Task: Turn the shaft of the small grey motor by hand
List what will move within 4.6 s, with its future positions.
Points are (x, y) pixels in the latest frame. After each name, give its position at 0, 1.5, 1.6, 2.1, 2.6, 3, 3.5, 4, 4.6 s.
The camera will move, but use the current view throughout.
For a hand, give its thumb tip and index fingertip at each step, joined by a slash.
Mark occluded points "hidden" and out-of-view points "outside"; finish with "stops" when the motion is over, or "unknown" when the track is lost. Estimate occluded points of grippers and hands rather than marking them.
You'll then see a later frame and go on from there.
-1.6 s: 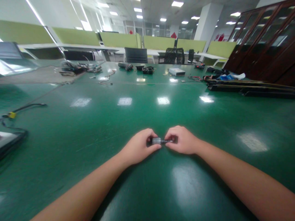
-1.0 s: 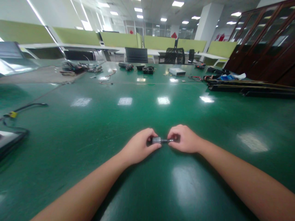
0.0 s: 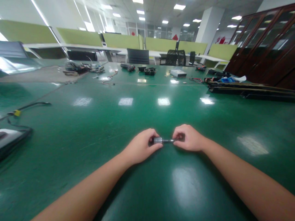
right hand: (175, 143)/(175, 142) (167, 144)/(164, 143) (167, 144)/(165, 143) (168, 144)/(166, 143) (170, 144)/(169, 143) (172, 144)/(171, 143) (174, 144)/(173, 143) (176, 141)/(176, 140) (167, 145)/(164, 140)

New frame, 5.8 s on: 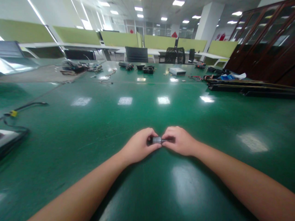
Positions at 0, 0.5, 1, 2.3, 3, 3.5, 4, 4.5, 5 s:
right hand: (164, 144)/(163, 143) (164, 145)/(163, 143) (165, 145)/(163, 143) (168, 144)/(166, 142) (170, 143)/(167, 141) (173, 143)/(171, 142) (177, 140)/(175, 140) (171, 143)/(168, 142) (167, 145)/(164, 143)

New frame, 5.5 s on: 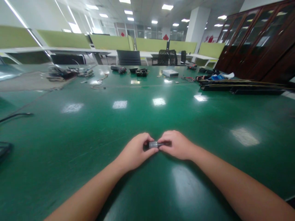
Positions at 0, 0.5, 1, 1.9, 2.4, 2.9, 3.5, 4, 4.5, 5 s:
right hand: (160, 148)/(158, 146) (161, 148)/(159, 148) (163, 149)/(161, 148) (163, 149)/(162, 147) (166, 149)/(163, 147) (168, 148)/(165, 147) (168, 148)/(167, 146) (170, 148)/(168, 146) (171, 147)/(169, 145) (172, 146)/(170, 145)

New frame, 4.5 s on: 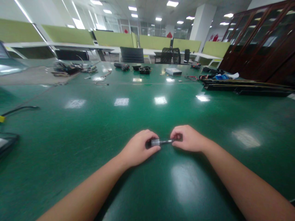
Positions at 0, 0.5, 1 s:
right hand: (174, 144)/(172, 142) (176, 143)/(173, 141) (166, 143)/(165, 142)

